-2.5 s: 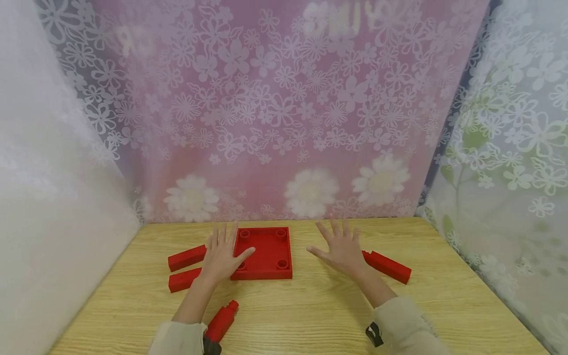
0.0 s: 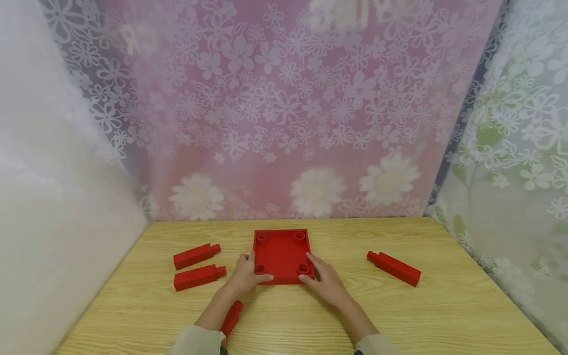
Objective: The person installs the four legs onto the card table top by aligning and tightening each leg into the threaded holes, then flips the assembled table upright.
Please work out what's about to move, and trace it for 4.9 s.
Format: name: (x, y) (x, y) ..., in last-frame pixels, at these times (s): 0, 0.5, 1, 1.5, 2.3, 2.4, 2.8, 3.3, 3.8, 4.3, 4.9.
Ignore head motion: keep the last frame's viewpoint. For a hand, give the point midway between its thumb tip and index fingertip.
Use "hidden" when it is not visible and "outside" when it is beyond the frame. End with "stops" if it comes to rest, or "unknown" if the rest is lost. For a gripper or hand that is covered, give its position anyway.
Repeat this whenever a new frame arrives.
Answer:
red square table top: (282, 256) (295, 261) (303, 264) (308, 268) stops
red threaded table leg: (231, 320) (231, 320) (231, 320) (231, 320) (231, 320) (231, 320) (231, 320) (231, 320) (231, 320) (216, 321) (218, 319)
left hand: (269, 262) (281, 266) (289, 270) (293, 274) (294, 276) (294, 277) (294, 276) (262, 287) (233, 313) (231, 320) (231, 321)
right hand: (309, 264) (321, 268) (331, 272) (336, 277) unknown

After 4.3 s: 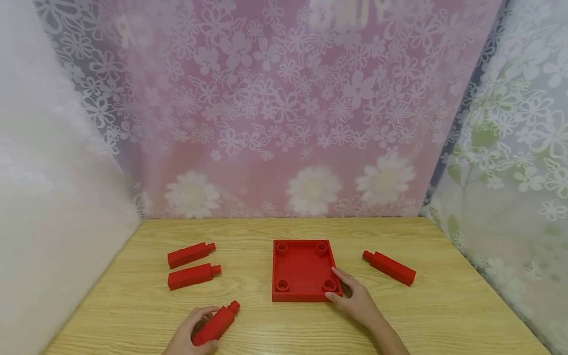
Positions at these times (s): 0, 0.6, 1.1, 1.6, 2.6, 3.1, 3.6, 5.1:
red threaded table leg: (216, 325) (218, 324) (220, 322) (229, 306) (250, 267) (259, 254) (265, 244) (273, 234)
left hand: (227, 320) (227, 321) (226, 317) (229, 300) (249, 263) (260, 250) (263, 240) (278, 225)

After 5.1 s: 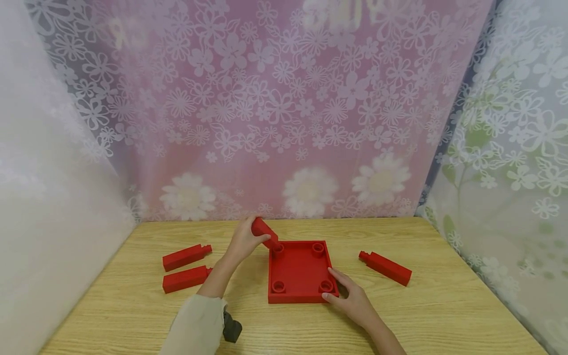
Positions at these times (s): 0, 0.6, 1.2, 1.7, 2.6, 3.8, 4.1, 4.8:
red threaded table leg: (266, 234) (273, 233) (276, 235) stops
left hand: (274, 226) (282, 223) (284, 220) (282, 217) (282, 214) (289, 215) stops

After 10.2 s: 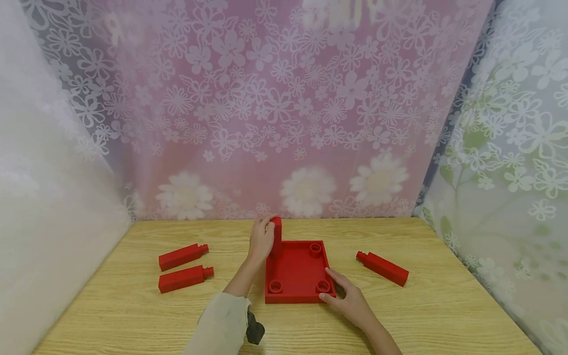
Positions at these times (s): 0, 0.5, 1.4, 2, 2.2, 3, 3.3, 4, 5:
left hand: (281, 217) (282, 220) (281, 217) (284, 221) (284, 220) (281, 221) (262, 227) (201, 253) (187, 276)

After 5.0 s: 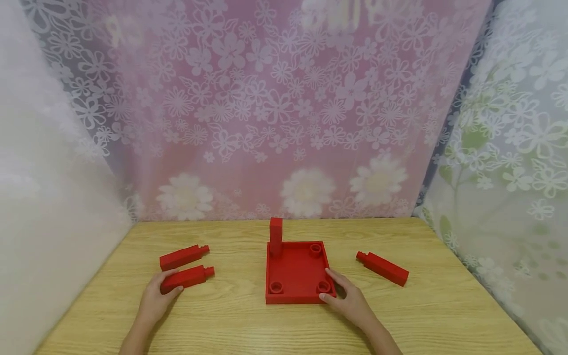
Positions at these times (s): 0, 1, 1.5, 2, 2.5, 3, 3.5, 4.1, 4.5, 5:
red threaded table leg: (186, 279) (193, 277) (198, 272) (209, 266) (223, 260) (238, 256) (252, 251) (270, 247) (282, 244) (291, 242)
left hand: (188, 277) (194, 277) (199, 273) (210, 268) (223, 261) (238, 257) (252, 252) (270, 248) (282, 246) (291, 241)

